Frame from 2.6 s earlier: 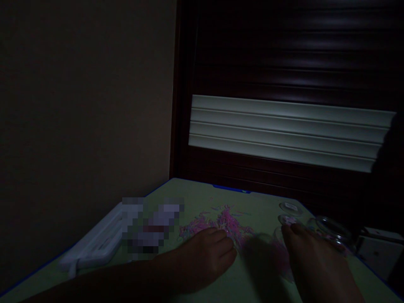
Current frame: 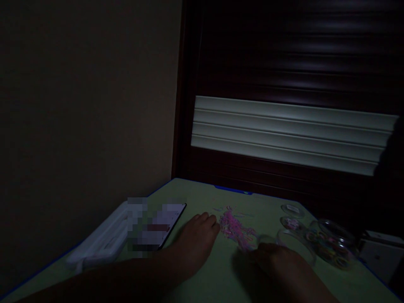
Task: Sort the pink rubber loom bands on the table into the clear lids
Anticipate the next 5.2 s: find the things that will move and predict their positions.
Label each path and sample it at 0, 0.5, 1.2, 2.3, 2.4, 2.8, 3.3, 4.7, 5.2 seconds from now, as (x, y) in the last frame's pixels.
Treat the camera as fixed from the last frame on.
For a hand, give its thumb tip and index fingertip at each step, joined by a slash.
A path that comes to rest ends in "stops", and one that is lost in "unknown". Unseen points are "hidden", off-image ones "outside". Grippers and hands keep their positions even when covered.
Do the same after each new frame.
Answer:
pink rubber loom band: hidden hidden hidden (238, 248) (239, 248) (242, 250) (243, 250) (293, 247) hidden
left hand: (211, 233)/(217, 235) (206, 239)/(214, 238) (206, 250)/(210, 252) (230, 254)/(230, 263) (232, 256)/(232, 265) (235, 258)/(234, 267) (238, 261)/(237, 269) (236, 260)/(233, 269) (234, 259)/(231, 266)
right hand: (261, 263)/(252, 269) (264, 267)/(254, 273) (266, 270)/(254, 276) (266, 266)/(254, 270) (265, 265)/(253, 270) (259, 265)/(252, 271) (262, 261)/(254, 272) (312, 250)/(293, 241) (314, 253)/(295, 253)

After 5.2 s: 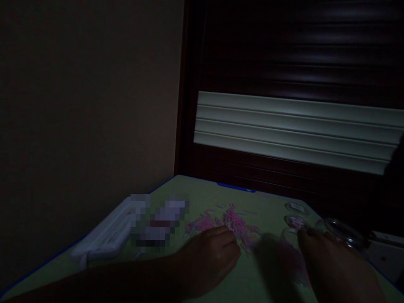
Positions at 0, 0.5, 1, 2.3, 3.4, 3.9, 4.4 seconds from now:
pink rubber loom band: hidden hidden hidden hidden hidden (238, 240) (244, 247)
left hand: (237, 256)/(234, 263) (236, 256)/(233, 262) (219, 240)/(221, 240) (215, 242)/(220, 238) (225, 249)/(232, 244) (234, 241)/(238, 246) (241, 248)/(240, 247)
right hand: (321, 252)/(301, 252) (280, 258)/(262, 259) (262, 271)/(256, 274) (261, 271)/(256, 276) (262, 269)/(255, 274) (267, 263)/(256, 265) (268, 264)/(254, 262)

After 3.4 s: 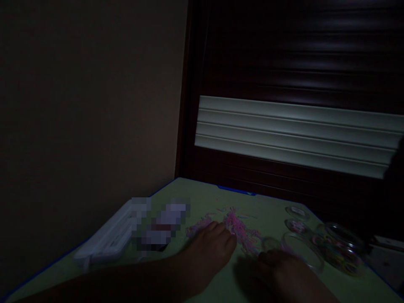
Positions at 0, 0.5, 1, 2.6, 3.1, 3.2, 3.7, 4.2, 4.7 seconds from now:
pink rubber loom band: hidden (239, 244) (245, 251) hidden (300, 248) hidden hidden hidden hidden
left hand: (226, 253)/(233, 248) (235, 245)/(239, 250) (242, 253)/(241, 251) (244, 258)/(240, 256) (242, 257)/(239, 256) (243, 258)/(239, 256) (243, 257)/(241, 257) (240, 264)/(241, 268) (216, 239)/(222, 242)
right hand: (263, 274)/(256, 279) (268, 267)/(257, 270) (269, 269)/(255, 267) unknown

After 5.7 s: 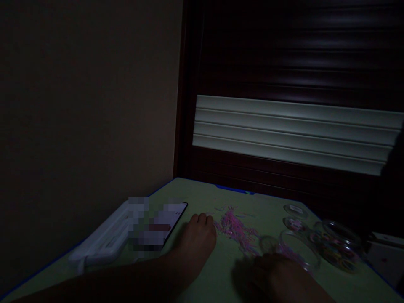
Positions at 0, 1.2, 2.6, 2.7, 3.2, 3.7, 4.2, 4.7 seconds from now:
pink rubber loom band: hidden hidden (244, 250) (245, 250) (246, 251) (247, 251) (257, 248) (283, 240)
left hand: (206, 230)/(208, 232) (212, 238)/(217, 237) (239, 251)/(241, 258) (239, 252)/(242, 259) stops

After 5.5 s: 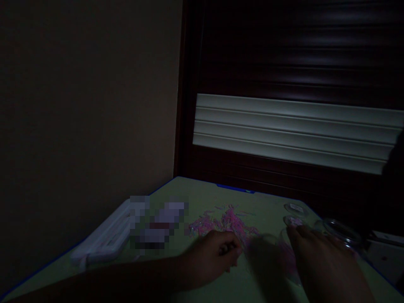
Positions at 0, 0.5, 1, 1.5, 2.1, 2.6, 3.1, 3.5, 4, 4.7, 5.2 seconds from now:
pink rubber loom band: hidden hidden hidden hidden hidden hidden hidden (239, 245) (244, 248) (247, 252) (247, 253)
left hand: (241, 252)/(242, 259) (233, 243)/(235, 251) (217, 234)/(223, 236) (220, 246)/(224, 245) (223, 257)/(220, 258) (225, 256)/(223, 258) (223, 251)/(224, 252) (235, 250)/(236, 255) (245, 255)/(241, 250) (247, 261)/(244, 256) (248, 264)/(244, 259)
right hand: (308, 253)/(288, 240) (275, 263)/(257, 264) (272, 266)/(256, 266) (273, 266)/(255, 266) (274, 269)/(255, 269) (273, 270)/(256, 271) (272, 267)/(256, 268) (274, 268)/(261, 272) (269, 264)/(252, 261) (266, 266)/(250, 267) (263, 264)/(251, 268)

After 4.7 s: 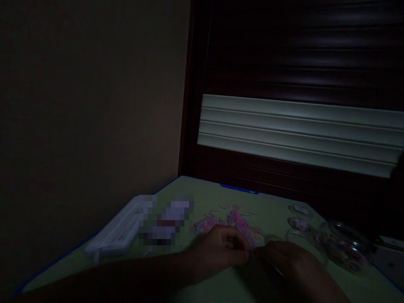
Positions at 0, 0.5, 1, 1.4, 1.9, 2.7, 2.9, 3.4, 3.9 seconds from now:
pink rubber loom band: (252, 251) (252, 252) (253, 251) (254, 249) (266, 244) (303, 243) (302, 244) hidden hidden
left hand: (253, 260)/(250, 255) (254, 262)/(250, 258) (252, 259)/(249, 256) (250, 254)/(249, 254) (248, 253)/(248, 255) (248, 257)/(247, 259) (247, 258)/(246, 260) (248, 258)/(247, 260) (246, 255)/(246, 258)
right hand: (271, 266)/(255, 266) (269, 264)/(256, 267) (275, 270)/(258, 268) (274, 266)/(262, 267) (288, 257)/(272, 258) (323, 249)/(306, 244) (321, 250)/(303, 246) (308, 252)/(288, 242) (272, 266)/(264, 273)

